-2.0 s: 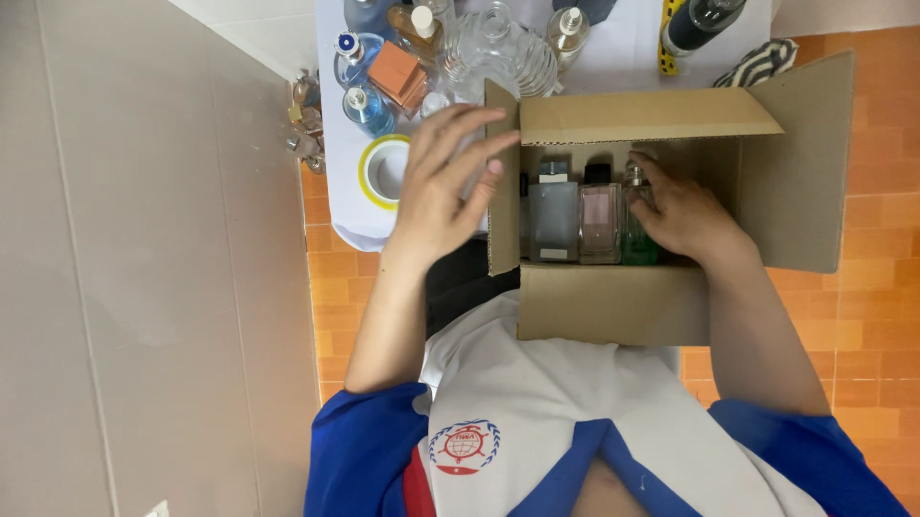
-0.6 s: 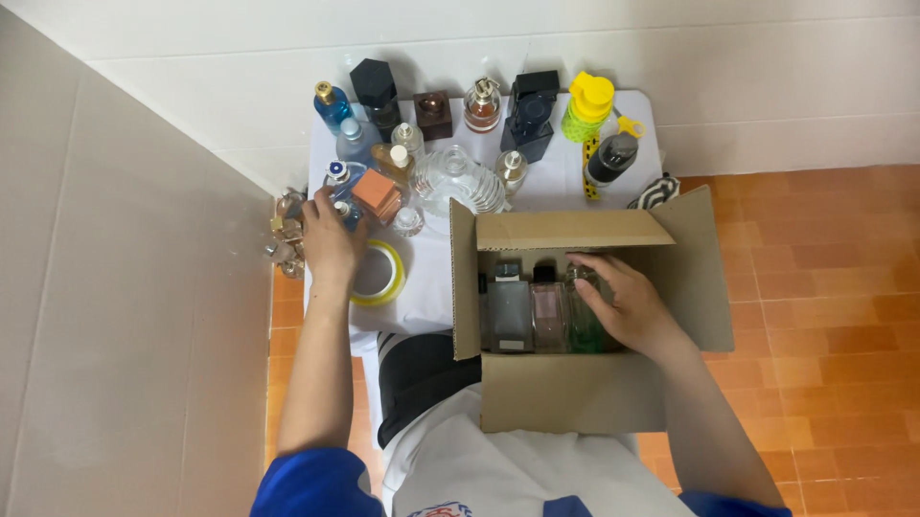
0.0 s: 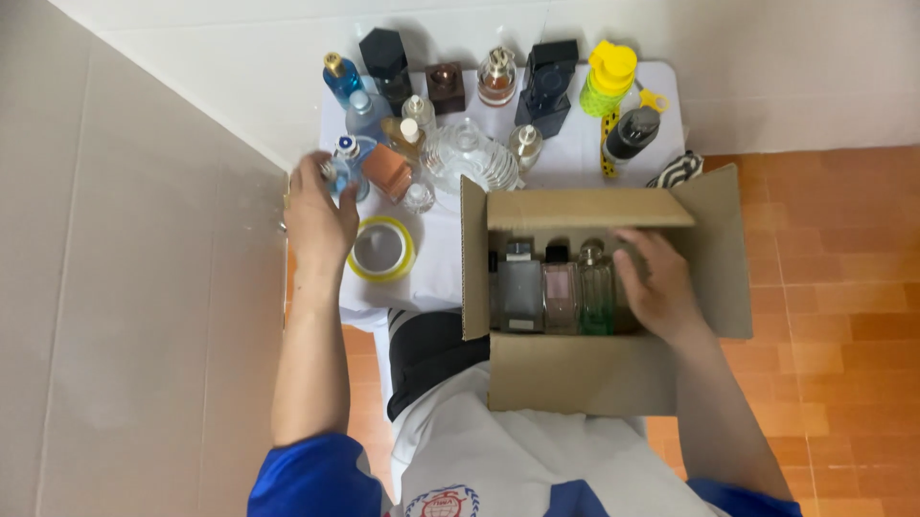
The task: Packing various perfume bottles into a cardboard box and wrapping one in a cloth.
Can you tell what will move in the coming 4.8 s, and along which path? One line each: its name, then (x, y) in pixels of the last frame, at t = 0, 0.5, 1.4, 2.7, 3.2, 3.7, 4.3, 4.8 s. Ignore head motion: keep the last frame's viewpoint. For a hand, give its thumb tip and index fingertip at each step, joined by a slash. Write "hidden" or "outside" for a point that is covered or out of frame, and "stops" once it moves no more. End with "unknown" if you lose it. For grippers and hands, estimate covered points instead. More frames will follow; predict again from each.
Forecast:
light blue perfume bottle with white sprayer: (342, 178) (537, 197) (623, 265) (636, 289) (627, 258) stops
open cardboard box: (586, 283) (586, 283) (581, 279) (584, 279) (586, 262) (586, 260) (587, 266) (584, 256)
left hand: (354, 187)/(325, 159) (520, 242)/(531, 178) (635, 254)/(617, 269) (626, 278)/(624, 281) (541, 230)/(591, 201) (526, 235)/(557, 184) (528, 230)/(557, 174) (532, 221)/(538, 201)
right hand: (617, 250)/(617, 235) (800, 256)/(802, 234) (752, 340)/(705, 283) (743, 294)/(713, 262) (745, 291)/(743, 272) (703, 312)/(681, 284) (528, 285)/(530, 237) (530, 280)/(531, 236)

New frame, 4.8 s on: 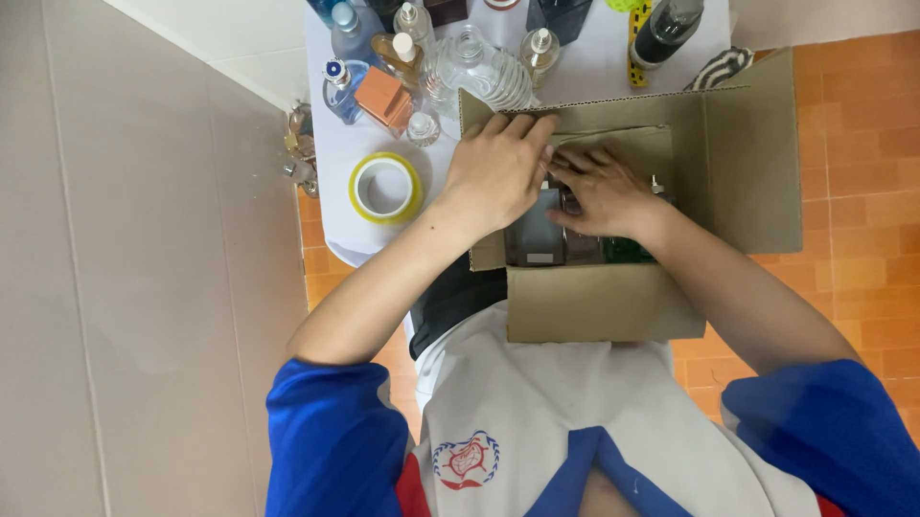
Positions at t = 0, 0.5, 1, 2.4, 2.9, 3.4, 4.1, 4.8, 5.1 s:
large ribbed clear plastic bottle: (480, 69) (480, 69) (489, 71) (491, 58) (484, 53) (476, 47) stops
open cardboard box: (605, 188) (582, 177) stops
left hand: (545, 151)/(552, 127) (441, 83)/(466, 30) (446, 84)/(476, 36) (382, 92)/outside unknown
right hand: (546, 216)/(546, 167) (547, 215)/(543, 161) (544, 220)/(538, 159) (530, 209)/(525, 151) (519, 203)/(520, 150) (524, 186)/(521, 140) (548, 179)/(552, 150) (545, 188)/(555, 161) (545, 187)/(550, 156)

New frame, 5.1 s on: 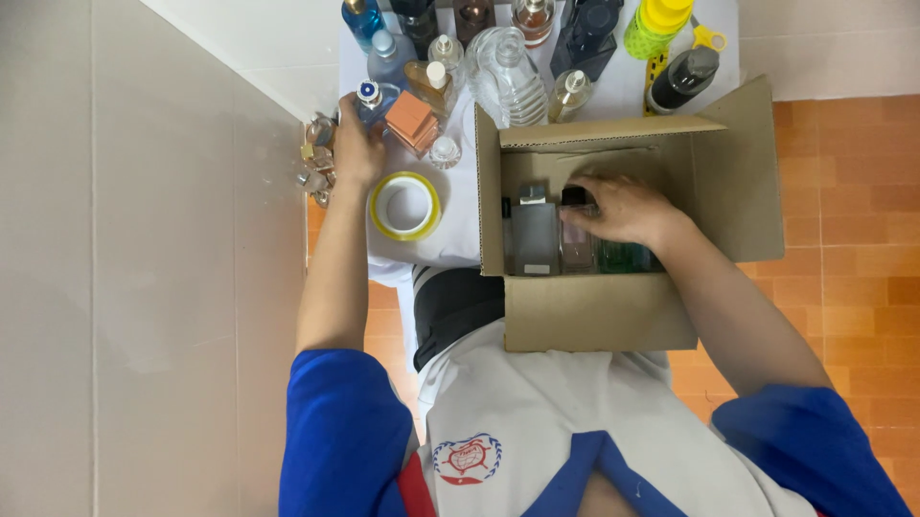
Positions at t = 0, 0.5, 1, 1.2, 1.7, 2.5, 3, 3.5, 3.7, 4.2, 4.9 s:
teal perfume bottle with gold cap: (362, 19) (362, 19) (362, 19) (362, 19) (359, 11) (360, 15) (348, 27) (337, 40) (329, 49) (607, 158) (584, 168)
left hand: (379, 124)/(359, 97) (363, 135)/(335, 77) (342, 63)/(341, 12) (345, 39)/outside (345, 15)/outside (353, 32)/(350, 15) (335, 38)/outside unknown
right hand: (563, 215)/(568, 186) (579, 205)/(578, 172) (585, 215)/(582, 182) (585, 221)/(582, 187) (586, 222)/(581, 192) (580, 219)/(578, 189) (582, 217)/(582, 185) (585, 221)/(585, 187) (591, 213)/(595, 180) (629, 161)/(659, 109) (613, 182)/(625, 132)

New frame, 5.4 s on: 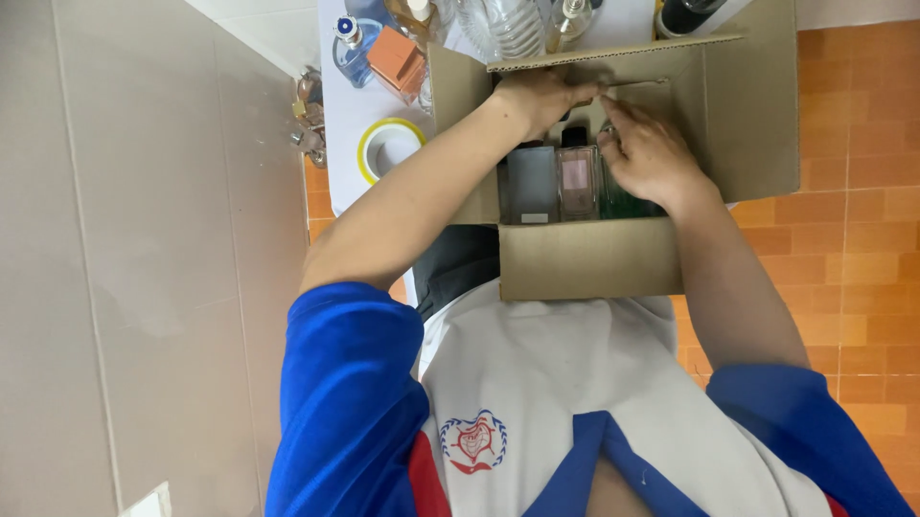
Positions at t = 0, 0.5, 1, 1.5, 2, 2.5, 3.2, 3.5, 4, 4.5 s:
teal perfume bottle with gold cap: (573, 110) (560, 114) (558, 106) (543, 105) stops
pale amber perfume bottle with white label: (568, 22) (568, 22) (568, 22) (568, 22) (568, 22) (568, 22) hidden hidden hidden (587, 16)
left hand: (543, 117)/(603, 86) (545, 114)/(577, 83) (543, 108)/(566, 87) (519, 123)/(522, 99) (493, 143)/(501, 120) (522, 136)/(528, 111) (596, 15)/(575, 8) (593, 18)/outside (587, 23)/outside (604, 29)/outside
right hand: (600, 134)/(600, 90) (590, 136)/(590, 94) (578, 147)/(580, 102) (580, 160)/(579, 108) (578, 163)/(571, 120) (578, 161)/(569, 120) (582, 161)/(569, 121) (584, 158)/(568, 120) (580, 156)/(568, 121) (575, 158)/(568, 121)

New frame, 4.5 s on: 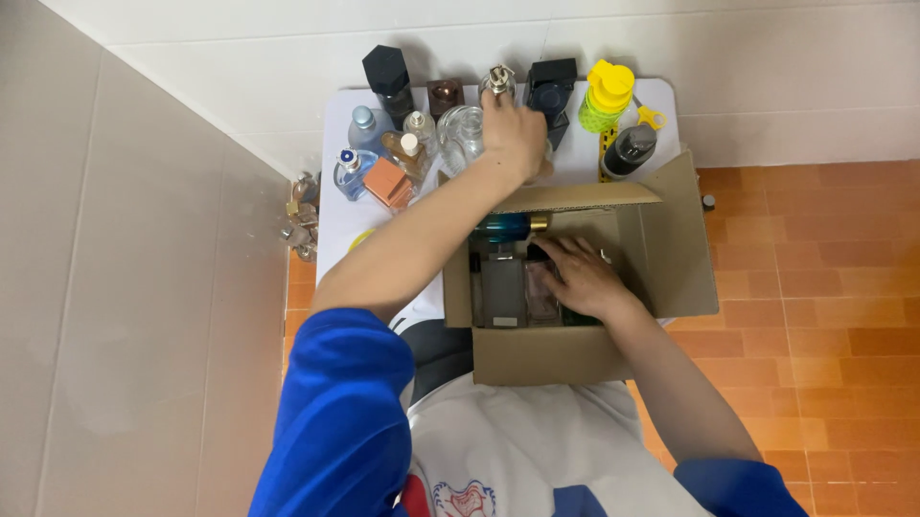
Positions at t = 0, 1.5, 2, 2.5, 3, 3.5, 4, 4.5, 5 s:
teal perfume bottle with gold cap: (507, 225) (507, 225) (507, 225) (507, 225) (507, 225) (507, 225) (527, 228) (521, 225) (523, 220)
pale amber perfume bottle with white label: (542, 161) (636, 254) (643, 223) (636, 220) (603, 221) (605, 225) (584, 218) stops
left hand: (555, 172)/(523, 148) (614, 263)/(641, 231) (608, 239)/(643, 206) (609, 234)/(630, 212) (609, 225)/(608, 224) (582, 217)/(591, 219) (510, 222)/(520, 213) (509, 236)/(506, 221) (511, 225)/(505, 227)

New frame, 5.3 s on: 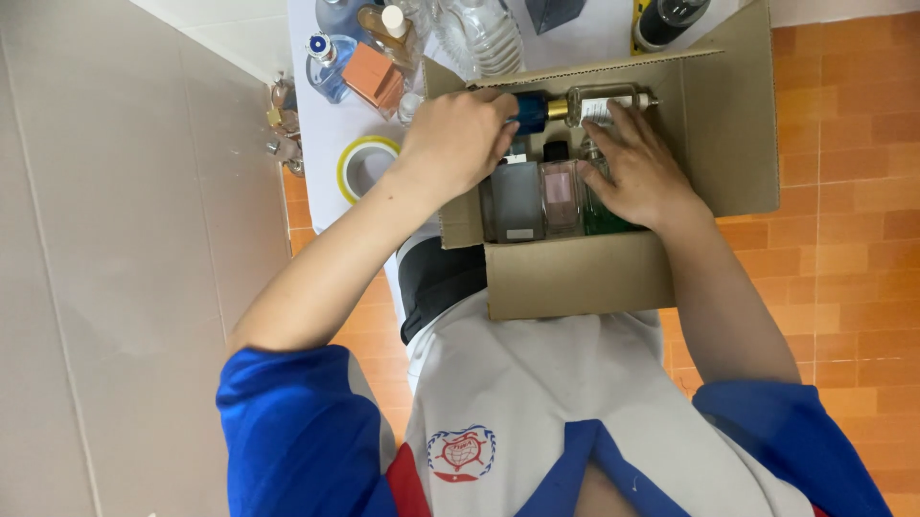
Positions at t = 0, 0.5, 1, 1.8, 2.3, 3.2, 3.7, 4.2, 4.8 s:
clear glass perfume bottle with white sprayer: hidden hidden hidden outside outside hidden hidden (457, 9) (542, 187)
left hand: (507, 125)/(507, 116) (483, 127)/(490, 110) (408, 135)/(438, 126) (373, 63)/(360, 32) outside outside unknown
right hand: (579, 164)/(585, 121) (572, 171)/(571, 125) (567, 194)/(566, 154) (566, 188)/(563, 149) (565, 186)/(564, 150) (563, 184)/(562, 152) (563, 183)/(564, 148) (567, 176)/(560, 144) (536, 198)/(548, 161)

